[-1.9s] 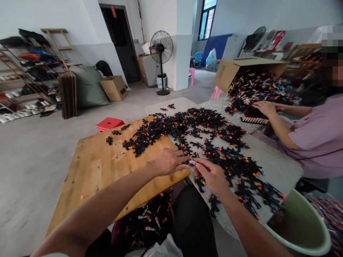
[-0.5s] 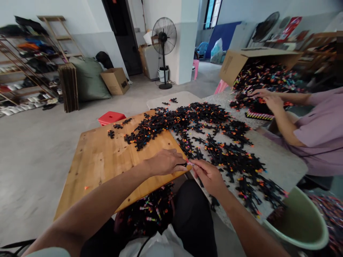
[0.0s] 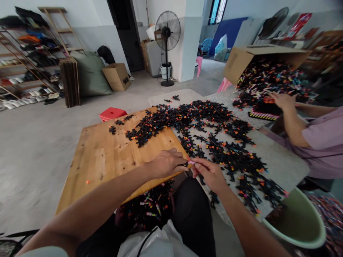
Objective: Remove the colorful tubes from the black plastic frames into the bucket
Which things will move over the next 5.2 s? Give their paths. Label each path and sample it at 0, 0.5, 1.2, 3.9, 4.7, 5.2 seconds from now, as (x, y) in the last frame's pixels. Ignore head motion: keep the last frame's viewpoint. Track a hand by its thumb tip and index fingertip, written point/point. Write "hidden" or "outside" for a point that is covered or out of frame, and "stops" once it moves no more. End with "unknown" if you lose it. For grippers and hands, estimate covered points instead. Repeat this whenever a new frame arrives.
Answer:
small pink tube: (191, 163) (193, 164) (194, 168) hidden (198, 129) (195, 128)
black plastic frame: (183, 164) (185, 166) (187, 170) hidden hidden hidden
left hand: (188, 171)/(184, 167) (191, 171)/(185, 167) (196, 178)/(188, 174) (169, 178)/(174, 177) (179, 142)/(180, 142) (174, 144)/(174, 141)
right hand: (196, 165)/(190, 161) (194, 165)/(191, 161) (196, 168)/(192, 166) (200, 133)/(199, 131) (196, 131)/(197, 132) (191, 132)/(191, 134)

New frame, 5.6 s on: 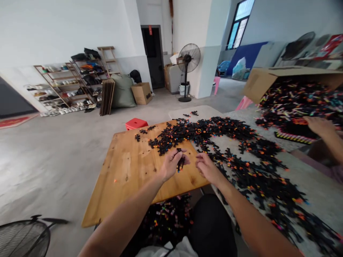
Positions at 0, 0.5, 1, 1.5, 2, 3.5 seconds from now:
small pink tube: (197, 154) (186, 159) (173, 170) (176, 172) (175, 178) (176, 181)
black plastic frame: (180, 160) (171, 170) (168, 174) (170, 177) (170, 183) (171, 185)
left hand: (184, 152)/(186, 153) (179, 174)/(176, 173) (173, 178)/(170, 181) (173, 179)/(170, 180) (172, 187)/(170, 189) (173, 190)/(172, 189)
right hand: (194, 163)/(193, 158) (184, 159)/(189, 162) (174, 168)/(174, 168) (176, 168)/(176, 173) (176, 178)/(176, 183) (176, 179)/(176, 186)

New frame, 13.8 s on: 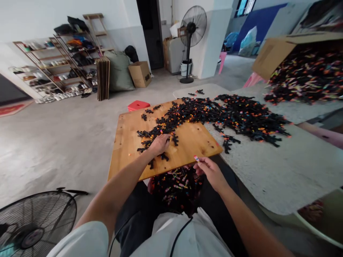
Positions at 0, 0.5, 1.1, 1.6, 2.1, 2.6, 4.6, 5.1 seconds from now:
small pink tube: (197, 158) (178, 157) (178, 159) (175, 159) (177, 159) (175, 162) hidden hidden
black plastic frame: (166, 138) (165, 147) (165, 148) (164, 149) (164, 149) (163, 153) hidden hidden
left hand: (169, 142)/(171, 139) (161, 140)/(160, 137) (162, 140)/(161, 137) (159, 140)/(159, 138) (160, 140)/(160, 138) (159, 143)/(158, 143) unknown
right hand: (197, 161)/(195, 161) (179, 159)/(178, 159) (179, 161)/(179, 162) (177, 161)/(176, 161) (178, 159)/(177, 159) (179, 161)/(178, 161) (243, 108)/(243, 111) (241, 118)/(241, 118)

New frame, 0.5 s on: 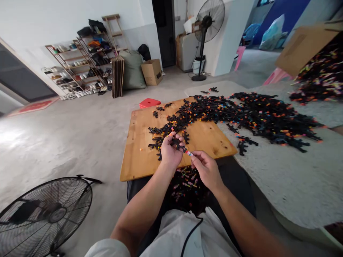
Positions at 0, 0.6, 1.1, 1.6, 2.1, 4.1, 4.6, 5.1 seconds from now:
right hand: (192, 156)/(190, 156) (191, 159)/(191, 160) (190, 158)/(188, 159) (191, 157)/(190, 157) (191, 159)/(190, 159) (264, 108)/(264, 111) (261, 118)/(261, 119) (241, 106)/(239, 103)

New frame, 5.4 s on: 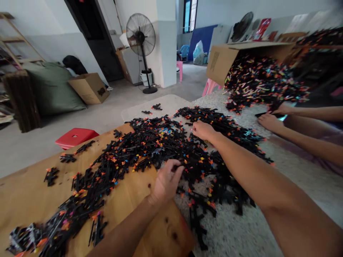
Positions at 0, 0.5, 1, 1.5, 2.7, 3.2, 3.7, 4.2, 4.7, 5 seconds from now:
small pink tube: hidden (197, 143) hidden hidden hidden hidden hidden hidden outside outside
black plastic frame: (176, 169) (161, 215) outside outside hidden hidden hidden hidden hidden hidden
left hand: (182, 167)/(181, 166) (156, 226)/(155, 210) outside outside unknown
right hand: (193, 130)/(194, 130) (197, 151)/(197, 145) (165, 132)/(167, 131) unknown

